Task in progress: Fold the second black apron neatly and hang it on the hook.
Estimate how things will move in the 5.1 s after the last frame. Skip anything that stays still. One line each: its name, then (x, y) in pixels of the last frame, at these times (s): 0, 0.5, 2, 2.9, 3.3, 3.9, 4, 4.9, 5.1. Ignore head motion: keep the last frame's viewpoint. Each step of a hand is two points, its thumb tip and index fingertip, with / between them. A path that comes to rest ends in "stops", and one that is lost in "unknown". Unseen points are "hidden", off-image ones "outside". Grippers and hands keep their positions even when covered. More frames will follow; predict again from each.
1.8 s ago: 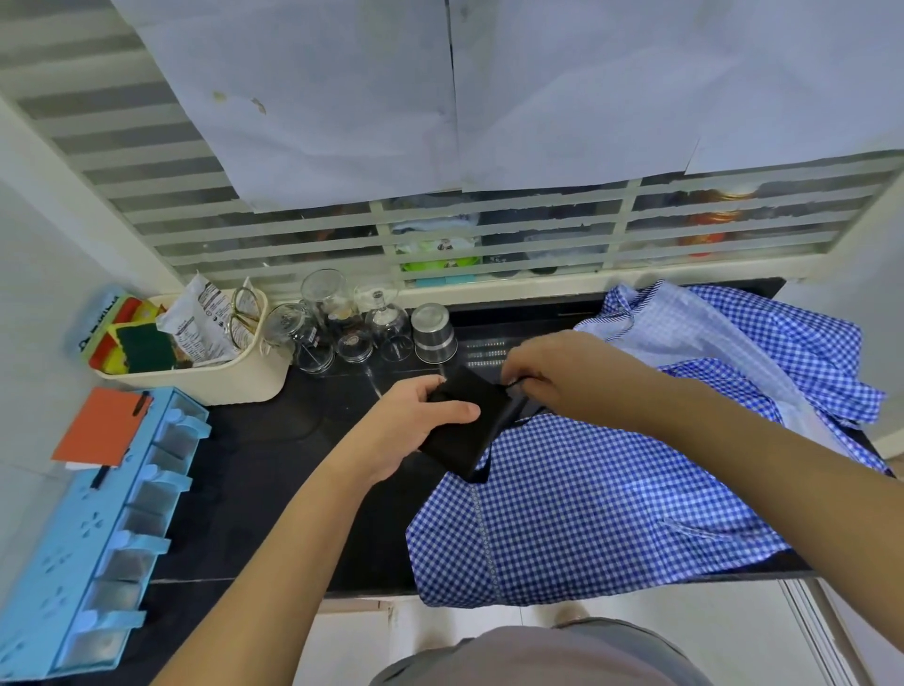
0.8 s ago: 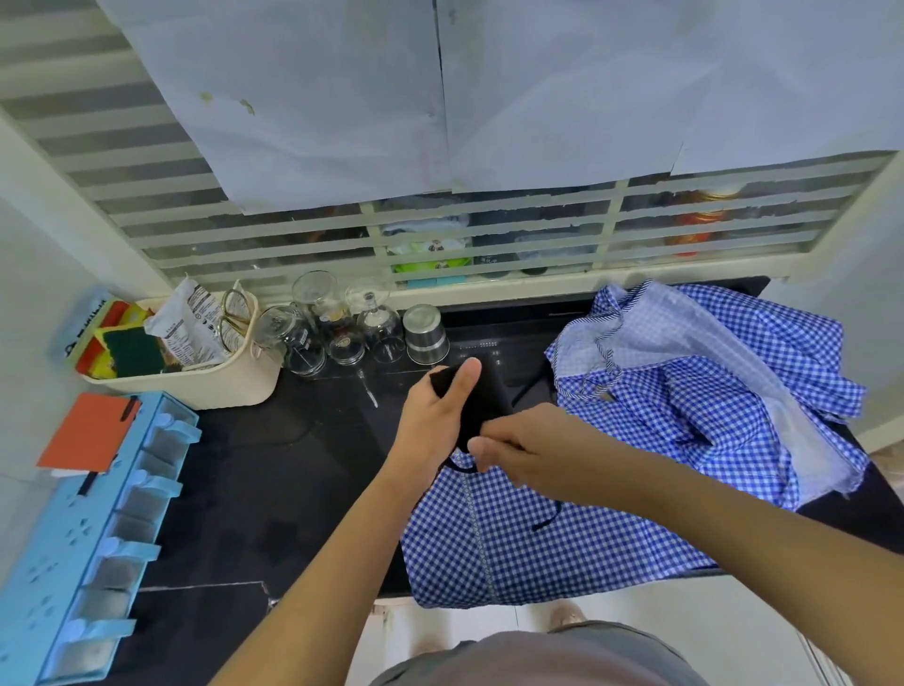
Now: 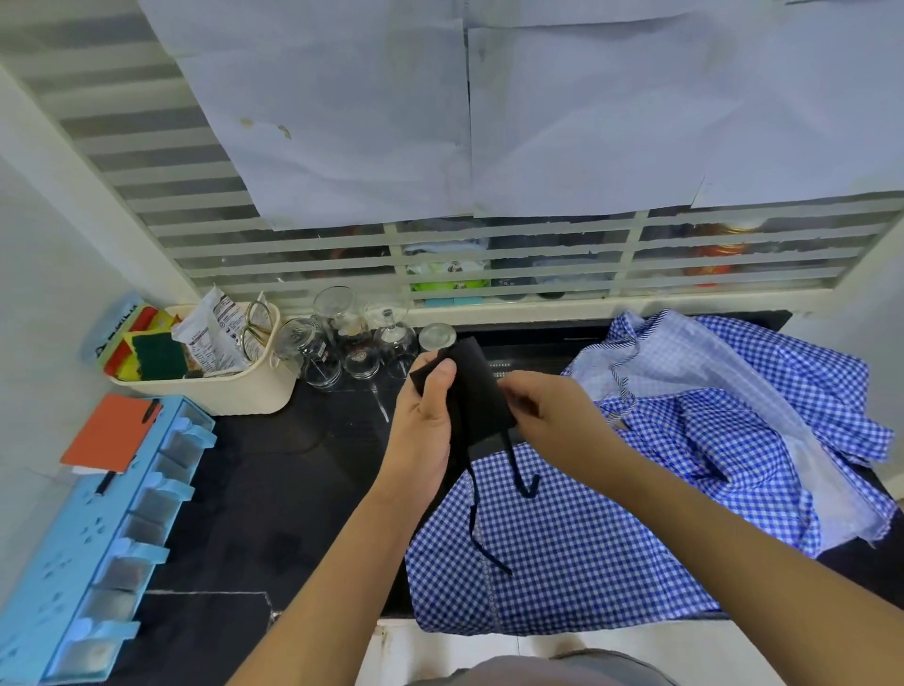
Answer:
black apron: (475, 395) (453, 366) (491, 406) (449, 372) (468, 386) (487, 451) (483, 461) (471, 482) (442, 467)
left hand: (454, 362)/(466, 357) (427, 337)/(425, 340) (478, 362)/(501, 364) (428, 344)/(434, 339) (448, 348)/(481, 367) (513, 404)/(535, 450) (511, 416)/(530, 457) (496, 438)/(534, 485) (485, 437)/(537, 463)
right hand: (497, 398)/(480, 402) (493, 417)/(475, 412) (476, 324)/(521, 356) (474, 411)/(453, 434) (486, 435)/(473, 462) (511, 463)/(491, 411) (518, 452)/(502, 423) (513, 425)/(483, 416) (498, 451)/(472, 409)

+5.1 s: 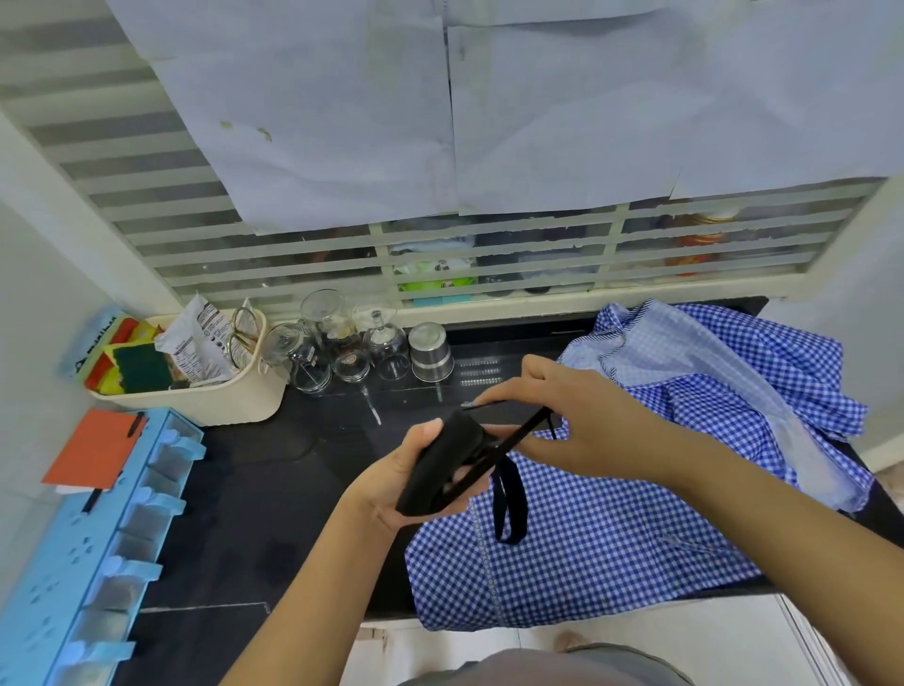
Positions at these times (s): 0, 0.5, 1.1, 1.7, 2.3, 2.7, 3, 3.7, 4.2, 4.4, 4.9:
black apron: (442, 463) (485, 471) (513, 495) (502, 522) (509, 530) (510, 536) (501, 535) (508, 548) stops
left hand: (483, 430)/(534, 454) (506, 453)/(557, 463) (524, 471)/(517, 490) (504, 490)/(504, 478) (515, 495)/(525, 498) (526, 498)/(505, 533) (514, 491)/(513, 523) (515, 525)/(521, 519) (503, 521)/(504, 518) (504, 514)/(502, 517) (500, 520)/(497, 516)
right hand: (496, 444)/(468, 404) (510, 432)/(499, 422) (531, 470)/(544, 469) (508, 492)/(533, 499) (517, 498)/(542, 505) (508, 465)/(521, 494) (544, 485)/(569, 503) (522, 537)/(522, 521) (523, 530)/(518, 526) (515, 512)/(514, 513) (512, 521)/(500, 512)

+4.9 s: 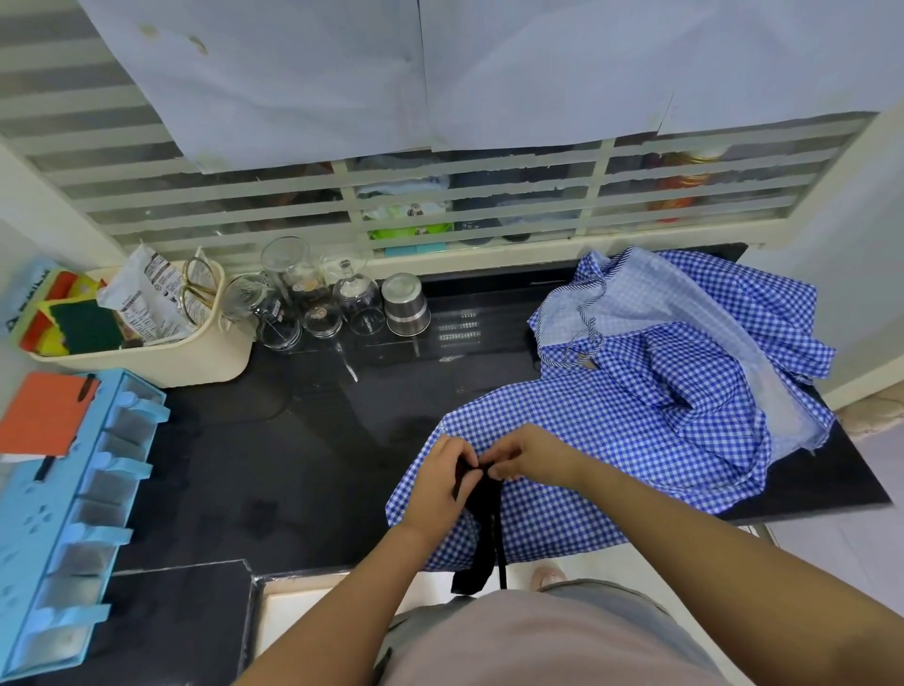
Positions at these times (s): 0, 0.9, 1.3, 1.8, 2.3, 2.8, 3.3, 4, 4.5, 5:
black apron: (482, 495) (477, 491) (479, 489) (479, 491) (476, 494) (467, 493) (475, 503) (484, 515) (480, 509) (477, 509)
left hand: (479, 471)/(476, 467) (460, 476)/(461, 476) (459, 488)/(458, 487) (455, 489)/(456, 490) (451, 483)/(450, 487) (444, 491)/(444, 494) (468, 480)/(481, 466) (495, 473)/(503, 481) (486, 466)/(493, 489) (491, 470)/(478, 490)
right hand: (491, 471)/(479, 463) (493, 468)/(496, 484) (499, 456)/(521, 476) (514, 467)/(533, 498) (494, 481)/(508, 512) (478, 490)/(491, 498) (477, 488)/(477, 487) (495, 519)/(517, 532) (471, 435)/(463, 414) (488, 482)/(488, 465)

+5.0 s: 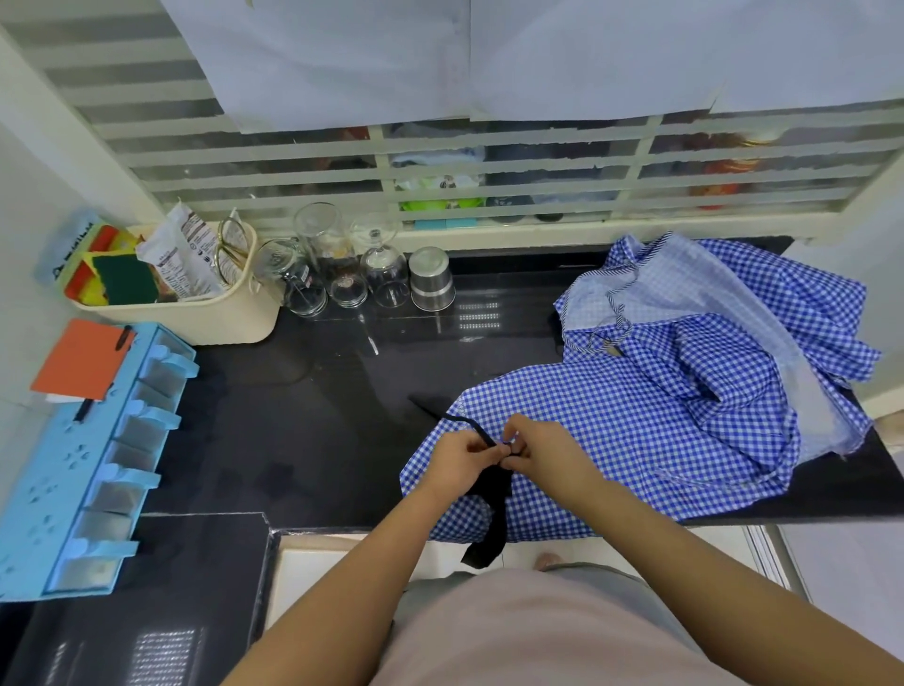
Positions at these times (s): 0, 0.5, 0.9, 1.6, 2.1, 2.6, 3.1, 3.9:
left hand: (507, 448)/(493, 466) (482, 433)/(489, 440) (493, 464)/(485, 441) (497, 465)/(494, 463) (490, 471)/(487, 472) (476, 484)/(475, 490) (488, 482)/(478, 485) (480, 474)/(472, 474)
right hand: (503, 458)/(505, 442) (497, 470)/(497, 469) (494, 453)/(498, 464) (506, 458)/(519, 467) (507, 460)/(496, 470) (517, 465)/(508, 451) stops

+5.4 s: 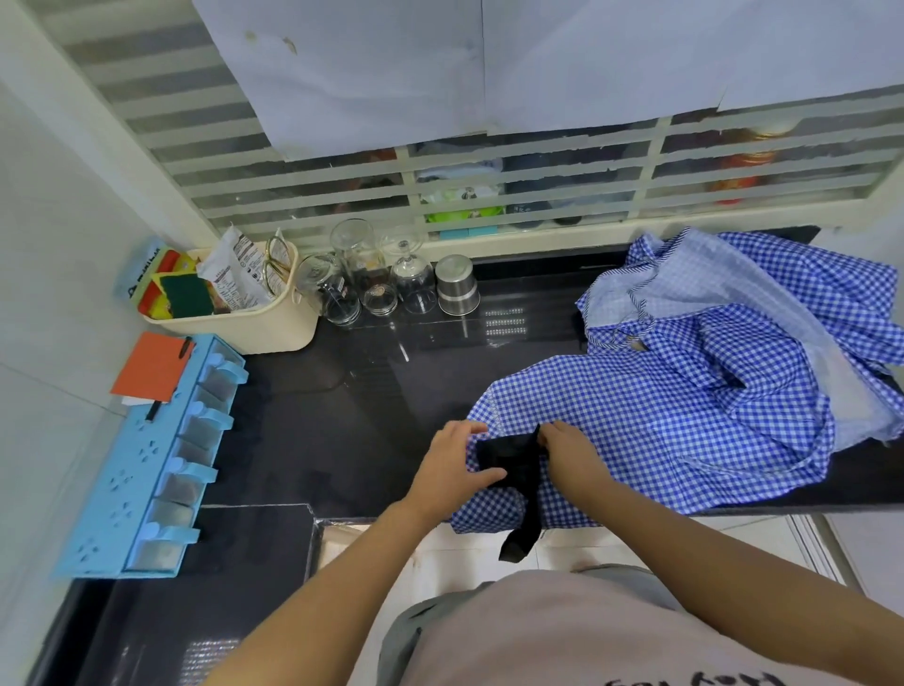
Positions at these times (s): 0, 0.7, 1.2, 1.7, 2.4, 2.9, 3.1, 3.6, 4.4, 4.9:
black apron: (510, 461) (518, 349) (534, 141) (572, 102) (433, 79) (4, 62) outside outside outside outside
left hand: (502, 471)/(490, 430) (497, 335)/(497, 358) (527, 144)/(532, 125) (575, 115)/(564, 85) (418, 130)/(407, 113) (93, 103)/(16, 80) outside outside outside outside
right hand: (555, 450)/(539, 446) (549, 375)/(522, 358) (539, 47)/(529, 68) outside outside unknown

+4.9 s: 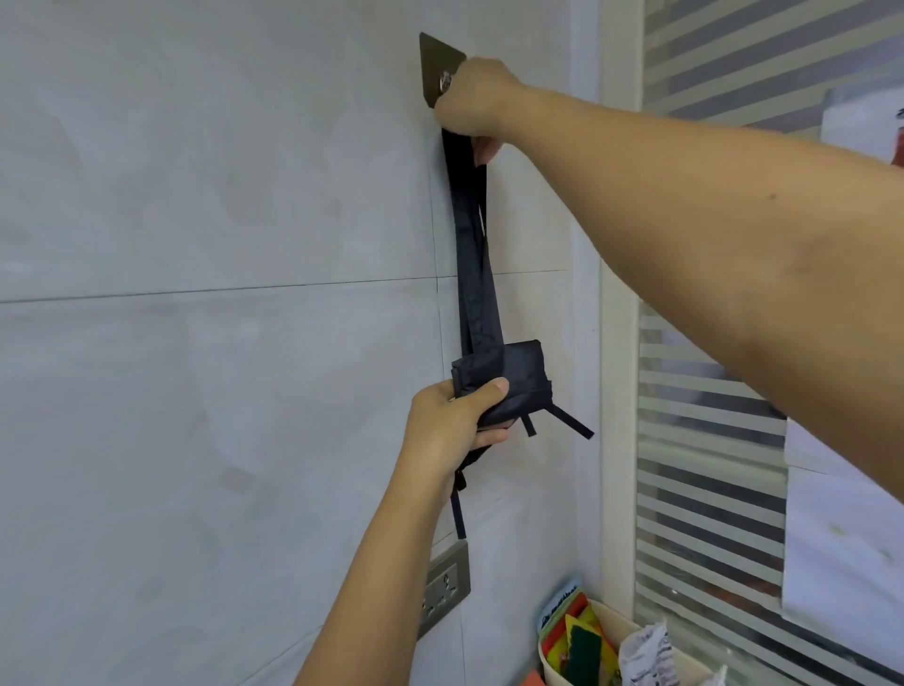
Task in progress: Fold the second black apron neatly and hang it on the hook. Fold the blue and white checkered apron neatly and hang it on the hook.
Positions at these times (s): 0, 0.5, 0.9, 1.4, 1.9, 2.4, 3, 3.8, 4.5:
black apron: (506, 379) (511, 408) (528, 409) hidden hidden hidden hidden hidden hidden
left hand: (503, 380)/(504, 376) (510, 429)/(516, 441) (667, 569)/(640, 541) outside unknown
right hand: (454, 111)/(455, 125) (494, 209)/(504, 177) (669, 413)/(646, 385) outside unknown

